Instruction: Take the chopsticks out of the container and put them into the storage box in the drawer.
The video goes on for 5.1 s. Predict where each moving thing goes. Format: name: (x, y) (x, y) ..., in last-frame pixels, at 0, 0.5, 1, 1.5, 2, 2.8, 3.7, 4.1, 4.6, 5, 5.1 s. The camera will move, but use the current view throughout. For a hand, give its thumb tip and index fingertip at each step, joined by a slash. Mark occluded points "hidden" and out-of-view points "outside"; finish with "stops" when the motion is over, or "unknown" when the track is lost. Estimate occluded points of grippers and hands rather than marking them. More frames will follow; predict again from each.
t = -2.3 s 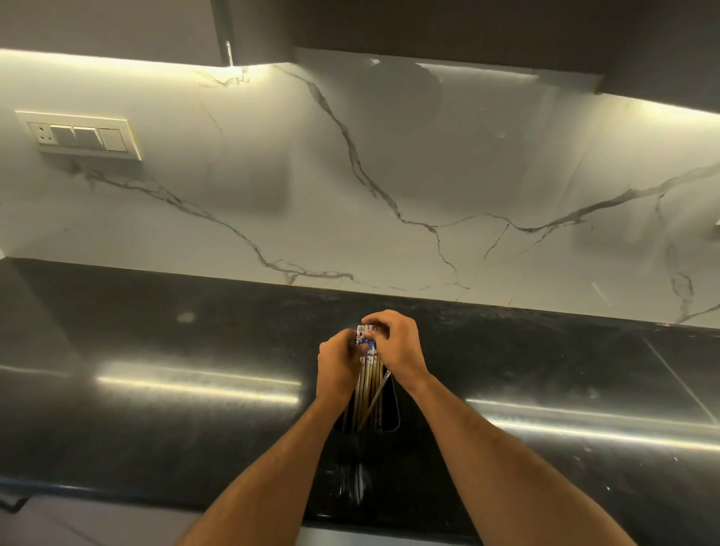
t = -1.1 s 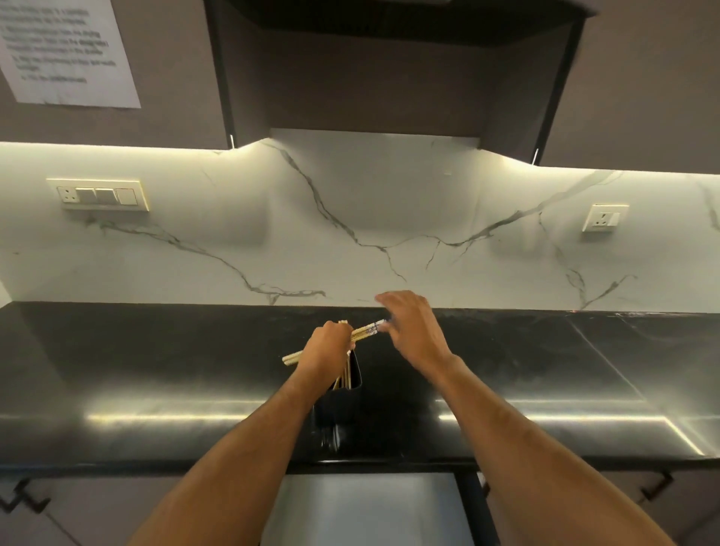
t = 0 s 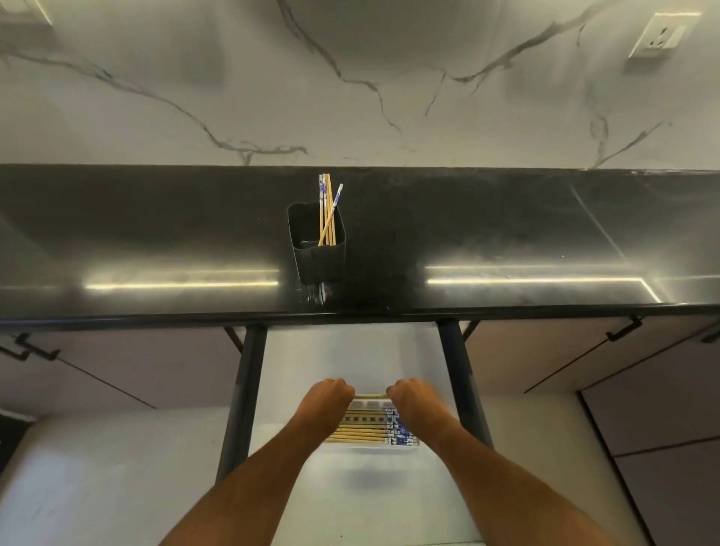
bunch of wooden chopsticks with blue-white ends: (370, 396) (364, 416) (365, 419) hidden hidden hidden hidden hidden hidden hidden hidden
bunch of wooden chopsticks with blue-white ends: (327, 212) (327, 212) (327, 212) (327, 212) (327, 212) (327, 212) (325, 205) (322, 207) (314, 211) (313, 204) (312, 199)
left hand: (344, 404)/(343, 398) (336, 421)/(343, 413) (335, 427)/(345, 405) (350, 405)/(350, 390) (340, 268)/(336, 255) (329, 192)/(324, 193) (317, 186)/(322, 171) (321, 191)/(322, 187) (310, 195)/(314, 194) (310, 184)/(313, 183) (308, 176)/(312, 175)
right hand: (394, 405)/(396, 399) (390, 427)/(386, 414) (390, 425)/(385, 412) (378, 406)/(381, 389) (364, 274)/(369, 251) (341, 189)/(345, 181) (319, 177)/(318, 167) (317, 177)/(314, 169) (326, 190)/(328, 183) (321, 176)/(325, 167) (323, 165)/(326, 156)

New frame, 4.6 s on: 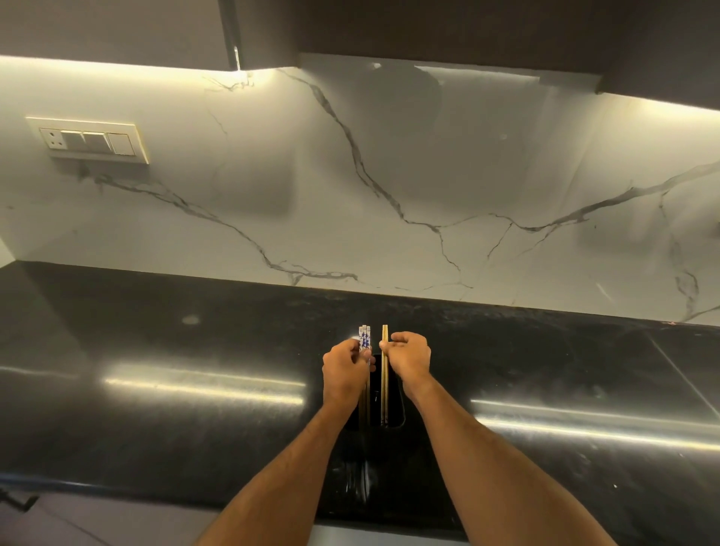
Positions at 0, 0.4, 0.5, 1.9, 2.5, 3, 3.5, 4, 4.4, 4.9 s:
bunch of wooden chopsticks with blue-white ends: (369, 377) (370, 371) (370, 368) (399, 356) (397, 363) (390, 361) (402, 374) (397, 445) (394, 462) (390, 496)
left hand: (365, 353)/(370, 354) (367, 342)/(370, 341) (366, 334)/(371, 335) (352, 348)/(354, 340) (348, 350)/(352, 341) (358, 340)/(362, 333) (393, 332)/(399, 325) (430, 392)/(443, 409) (433, 412)/(432, 400) (425, 482)/(430, 466)
right hand: (382, 345)/(387, 339) (379, 332)/(385, 321) (384, 323)/(388, 313) (460, 373)/(468, 368) (454, 383)/(463, 375) (443, 393)/(444, 389) (467, 370)/(452, 396) (427, 378)/(427, 340) (434, 394)/(425, 361) (447, 430)/(440, 418)

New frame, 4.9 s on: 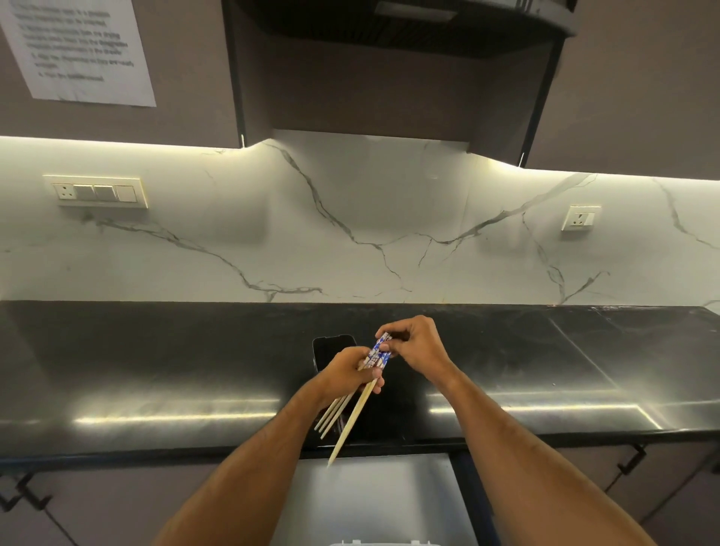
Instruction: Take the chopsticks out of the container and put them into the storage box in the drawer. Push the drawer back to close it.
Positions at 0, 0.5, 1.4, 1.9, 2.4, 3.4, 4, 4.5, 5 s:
bunch of wooden chopsticks with blue-white ends: (356, 392) (339, 398) (371, 422) (396, 461) outside outside outside hidden hidden
white plastic storage box: (385, 544) (385, 544) (385, 544) (385, 544) (385, 544) (385, 544) outside outside outside
left hand: (375, 375)/(377, 369) (353, 400)/(358, 392) (379, 435)/(380, 423) (373, 477)/(373, 466) outside outside outside outside outside
right hand: (384, 344)/(379, 337) (382, 388)/(372, 369) (415, 387)/(411, 391) (425, 464)/(417, 458) outside outside outside outside outside

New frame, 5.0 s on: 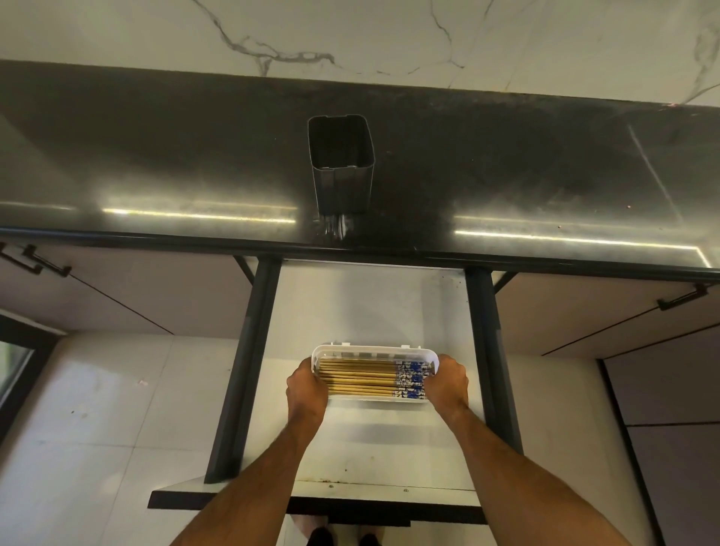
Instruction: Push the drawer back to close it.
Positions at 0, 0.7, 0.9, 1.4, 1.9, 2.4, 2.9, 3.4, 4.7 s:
white plastic storage box: (375, 374) (373, 374) (373, 373) (372, 370) (376, 347) (376, 347) (376, 347) (376, 347) hidden
kitchen drawer with white interior: (367, 385) (367, 385) (367, 385) (367, 385) (367, 385) (367, 385) (370, 372) (370, 347) (373, 291)
left hand: (324, 365)/(325, 364) (327, 367)/(326, 364) (328, 368)/(324, 364) (347, 377)/(330, 357) (340, 450)/(336, 424) outside/(350, 517) outside/(356, 514) (349, 517)/(360, 485) (364, 317)/(371, 281)
right hand: (420, 371)/(429, 363) (422, 370)/(432, 364) (423, 369)/(432, 364) (419, 364)/(432, 348) (405, 451)/(420, 419) outside/(388, 518) outside/(384, 511) (387, 500)/(381, 469) (386, 315)/(383, 296)

